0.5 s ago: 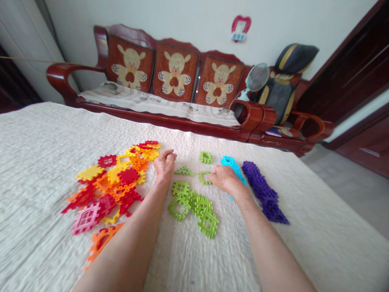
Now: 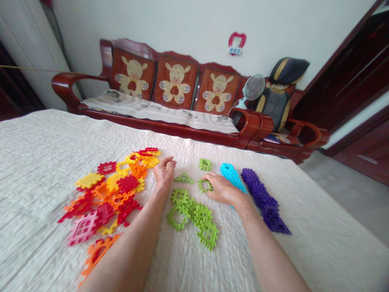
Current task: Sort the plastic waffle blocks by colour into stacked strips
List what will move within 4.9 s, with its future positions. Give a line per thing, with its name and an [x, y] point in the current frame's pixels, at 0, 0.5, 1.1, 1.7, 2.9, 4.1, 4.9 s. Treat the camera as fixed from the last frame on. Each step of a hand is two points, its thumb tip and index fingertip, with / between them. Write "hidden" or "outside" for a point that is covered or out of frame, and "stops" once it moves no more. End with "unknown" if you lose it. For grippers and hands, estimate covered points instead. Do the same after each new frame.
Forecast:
green waffle block with round hole: [205, 185] [206, 185] [206, 163] [205, 163] [205, 163] hidden hidden
green window waffle block: [181, 197] [181, 197] [181, 197] [181, 197] [206, 182] [206, 166] [205, 165]
right hand: [211, 192]/[202, 182] [210, 193]/[204, 182] [211, 165]/[206, 154] [196, 185]/[189, 178] [214, 184]/[203, 176] [212, 164]/[206, 163] [211, 165]/[206, 163]

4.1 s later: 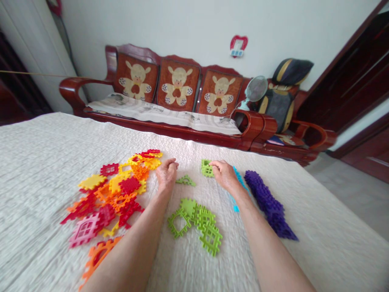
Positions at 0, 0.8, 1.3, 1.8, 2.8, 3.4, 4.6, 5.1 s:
solid green square waffle block: [188, 207] [188, 207] [188, 207] [187, 206] [208, 170] stops
green open-frame waffle block: [179, 223] [179, 223] [179, 223] [179, 223] [179, 223] [179, 223] [199, 193] [200, 186]
right hand: [214, 167]/[208, 165] [213, 168]/[209, 165] [201, 184]/[198, 187] [190, 210]/[191, 202] [216, 170]/[212, 170] [204, 180]/[200, 182] [210, 197]/[198, 193] [205, 192]/[203, 194]

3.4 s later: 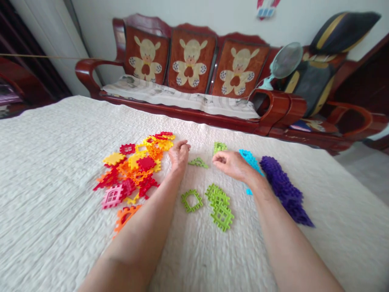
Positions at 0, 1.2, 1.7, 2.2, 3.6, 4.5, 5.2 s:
green open-frame waffle block: [191, 200] [212, 175] [212, 169] [221, 154] stops
green lattice waffle block: [222, 217] [222, 217] [222, 217] [222, 217] [220, 220] [211, 185] [208, 181]
green window waffle block: [219, 201] [219, 201] [219, 201] [219, 201] [216, 206] [207, 183] [201, 182]
green square waffle block: [215, 194] [215, 194] [215, 194] [215, 194] [213, 196] [202, 180] [194, 180]
left hand: [185, 147]/[188, 142] [185, 146]/[187, 142] [185, 146]/[187, 142] [186, 146]/[188, 142] [185, 147]/[189, 142] [201, 164]/[208, 161] [188, 154]/[193, 151]
right hand: [217, 163]/[213, 165] [223, 180]/[211, 175] [218, 174]/[216, 177] [229, 156]/[223, 156] [214, 235]/[207, 195] [205, 191]/[205, 172] [209, 187]/[203, 175]

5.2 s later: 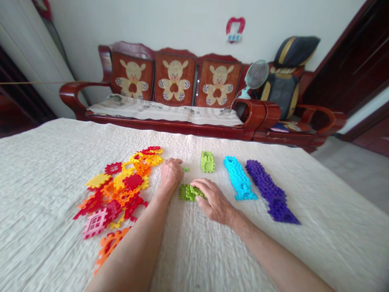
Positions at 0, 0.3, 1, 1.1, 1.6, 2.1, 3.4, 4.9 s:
green lattice waffle block: [196, 191] [206, 178] [210, 175] [210, 175] [208, 166] [208, 165] hidden hidden
green window waffle block: [190, 193] [193, 194] [193, 194] [193, 194] [193, 194] [193, 194] [208, 166] [210, 166]
green square waffle block: [185, 192] [185, 192] [185, 192] [185, 192] [185, 192] [185, 192] [185, 192] [188, 184]
right hand: [197, 198]/[190, 186] [210, 179]/[202, 172] [215, 175]/[209, 170] [215, 174]/[209, 169] [215, 168]/[210, 163] [208, 174]/[204, 170] [214, 169]/[206, 165] [192, 189]/[189, 186]

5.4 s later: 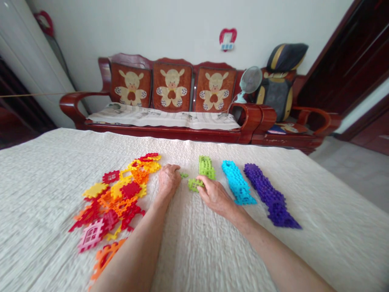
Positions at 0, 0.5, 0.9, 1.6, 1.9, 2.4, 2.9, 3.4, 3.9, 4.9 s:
green square waffle block: [195, 185] [202, 179] [207, 174] stops
green triangular waffle block: [183, 174] [183, 175] [183, 176] [183, 176] hidden hidden hidden hidden [132, 247] [132, 247]
pinkish-red window waffle block: [91, 235] [91, 235] [91, 235] [91, 235] [91, 235] [91, 235] [91, 235] [91, 235] [99, 228] [94, 242]
left hand: [174, 172]/[179, 168] [174, 172]/[179, 169] [174, 172]/[179, 169] [186, 175]/[187, 174] [183, 181]/[186, 180] [156, 221]/[161, 217] [146, 244]/[150, 240] [149, 247]/[154, 240] [105, 217]/[97, 202] [103, 239]/[103, 222]
right hand: [200, 187]/[194, 179] [208, 181]/[201, 173] [215, 175]/[211, 164] [204, 205]/[198, 194] [204, 205]/[200, 200] [205, 235]/[202, 221] [208, 249]/[206, 229] [209, 249]/[206, 231] [209, 250]/[206, 232] [208, 249]/[205, 236]

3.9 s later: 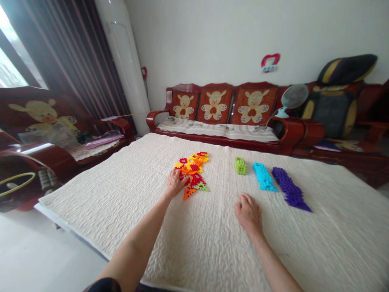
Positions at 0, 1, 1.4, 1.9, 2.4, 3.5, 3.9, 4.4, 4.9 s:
pinkish-red window waffle block: [185, 180] [187, 182] [187, 181] [186, 183] [220, 179] [222, 176] stops
left hand: [187, 176]/[183, 169] [188, 184]/[186, 178] [188, 184]/[186, 178] [185, 181]/[183, 178] [217, 179]/[216, 177] [236, 153]/[238, 155] [237, 154]/[239, 156] [239, 155]/[241, 158] [240, 155]/[242, 158]
right hand: [241, 202]/[240, 196] [241, 202]/[239, 198] [246, 192]/[243, 193] [249, 188]/[244, 188] stops

